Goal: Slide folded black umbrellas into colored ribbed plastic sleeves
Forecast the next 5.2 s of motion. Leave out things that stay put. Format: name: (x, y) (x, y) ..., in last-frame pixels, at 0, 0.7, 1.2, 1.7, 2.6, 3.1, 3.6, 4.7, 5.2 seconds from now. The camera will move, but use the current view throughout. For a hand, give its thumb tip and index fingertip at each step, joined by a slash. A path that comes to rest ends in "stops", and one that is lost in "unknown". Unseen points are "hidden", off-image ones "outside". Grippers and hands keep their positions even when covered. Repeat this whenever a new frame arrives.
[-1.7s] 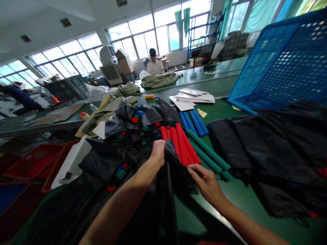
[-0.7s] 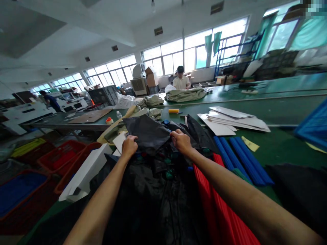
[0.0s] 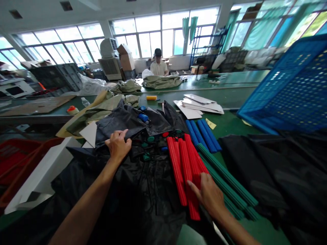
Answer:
black fabric bag: (120, 124) (120, 120) (116, 122) (115, 120) (123, 120) (124, 118) (121, 117) (117, 118) (116, 119)
red ribbed bundle: (193, 170) (196, 172) (176, 164) (152, 155) (131, 140) stops
blue ribbed bundle: (211, 134) (211, 134) (211, 134) (211, 134) (211, 134) (202, 143) (186, 160) (137, 137) (132, 133)
left hand: (128, 138)/(126, 130) (126, 130)/(127, 129) (126, 131)/(129, 130) (128, 130)/(131, 129) (125, 132)/(125, 132) (126, 130)/(125, 131) (124, 126)/(126, 125) (128, 127)/(130, 127) (125, 126)/(127, 126)
right hand: (188, 178)/(196, 177) (204, 204)/(205, 195) unknown

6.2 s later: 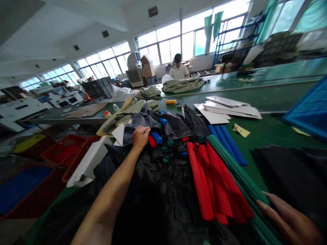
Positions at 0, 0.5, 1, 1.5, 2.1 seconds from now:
green ribbed bundle: (243, 178) (166, 146) (163, 150) (148, 141) hidden
left hand: (148, 129)/(149, 129) (146, 126)/(148, 127) (148, 127)/(150, 128) (144, 125)/(145, 127) (142, 130)/(143, 131)
right hand: (256, 204)/(251, 197) (178, 158)/(180, 158) (163, 152)/(165, 155) (146, 148)/(150, 134) (141, 133)/(147, 126)

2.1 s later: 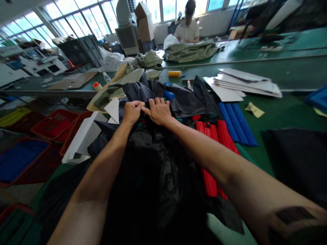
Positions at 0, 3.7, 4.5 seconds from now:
black fabric bag: hidden (210, 113) (214, 124)
left hand: (145, 105)/(146, 107) (231, 154)/(225, 141) (226, 160)/(233, 145)
right hand: (144, 109)/(152, 101) (229, 123)/(232, 130) (240, 160)/(237, 134)

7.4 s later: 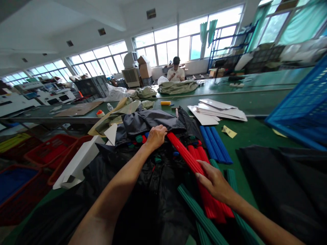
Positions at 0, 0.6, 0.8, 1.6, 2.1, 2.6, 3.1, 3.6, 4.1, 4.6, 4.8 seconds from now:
red ribbed bundle: (190, 161) (171, 140) (170, 138) (166, 135) stops
blue ribbed bundle: (222, 144) (222, 144) (222, 144) (224, 142) (202, 165) (189, 158) (175, 134) (170, 129) stops
green ribbed bundle: (216, 168) (216, 168) (216, 168) (216, 168) (216, 168) (216, 168) (216, 168) (216, 168) (248, 199) (238, 180) (207, 158)
left hand: (165, 132)/(165, 133) (167, 135)/(167, 137) (163, 132)/(164, 135) (160, 130)/(160, 131) (160, 130)/(160, 131) (163, 130)/(163, 133) (165, 129)/(165, 132) (158, 129)/(157, 131) (160, 131)/(159, 133) (160, 128)/(160, 130) (160, 127)/(159, 130)
right hand: (197, 172)/(194, 161) (170, 143)/(172, 139) (162, 135)/(166, 135) (231, 151)/(231, 158) (225, 188)/(215, 188) (208, 174)/(201, 174) (178, 132)/(176, 136) (222, 166)/(229, 162) (240, 225)/(241, 229) (250, 228)/(245, 209) (209, 187)/(204, 183)

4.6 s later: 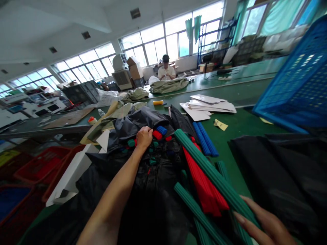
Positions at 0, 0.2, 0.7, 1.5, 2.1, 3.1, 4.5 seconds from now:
green ribbed bundle: (217, 178) (181, 161) (155, 144) hidden hidden hidden hidden
black fabric bag: hidden hidden hidden (153, 207) (150, 218) hidden (71, 76)
green ribbed bundle: (199, 214) (199, 214) (199, 214) (199, 214) (206, 223) (242, 217) hidden
left hand: (151, 130)/(151, 132) (150, 130)/(150, 132) (148, 131)/(148, 133) (146, 138)/(146, 139) (160, 184)/(153, 185) (119, 123)/(113, 124) (70, 72)/(71, 74)
right hand: (243, 219)/(237, 201) (201, 185)/(196, 181) (182, 159)/(186, 165) unknown

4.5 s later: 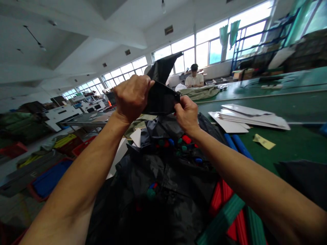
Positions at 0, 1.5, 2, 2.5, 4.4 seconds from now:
black fabric bag: (159, 88) (163, 126) (159, 125) (161, 125) (163, 124)
green ribbed bundle: (222, 219) hidden (182, 155) (182, 142) (169, 139)
blue ribbed bundle: (231, 143) (231, 143) (231, 143) (231, 143) (230, 158)
left hand: (153, 85)/(147, 85) (160, 139)/(161, 138) (164, 136)/(164, 134) (168, 137)/(169, 135) (165, 131)/(165, 131)

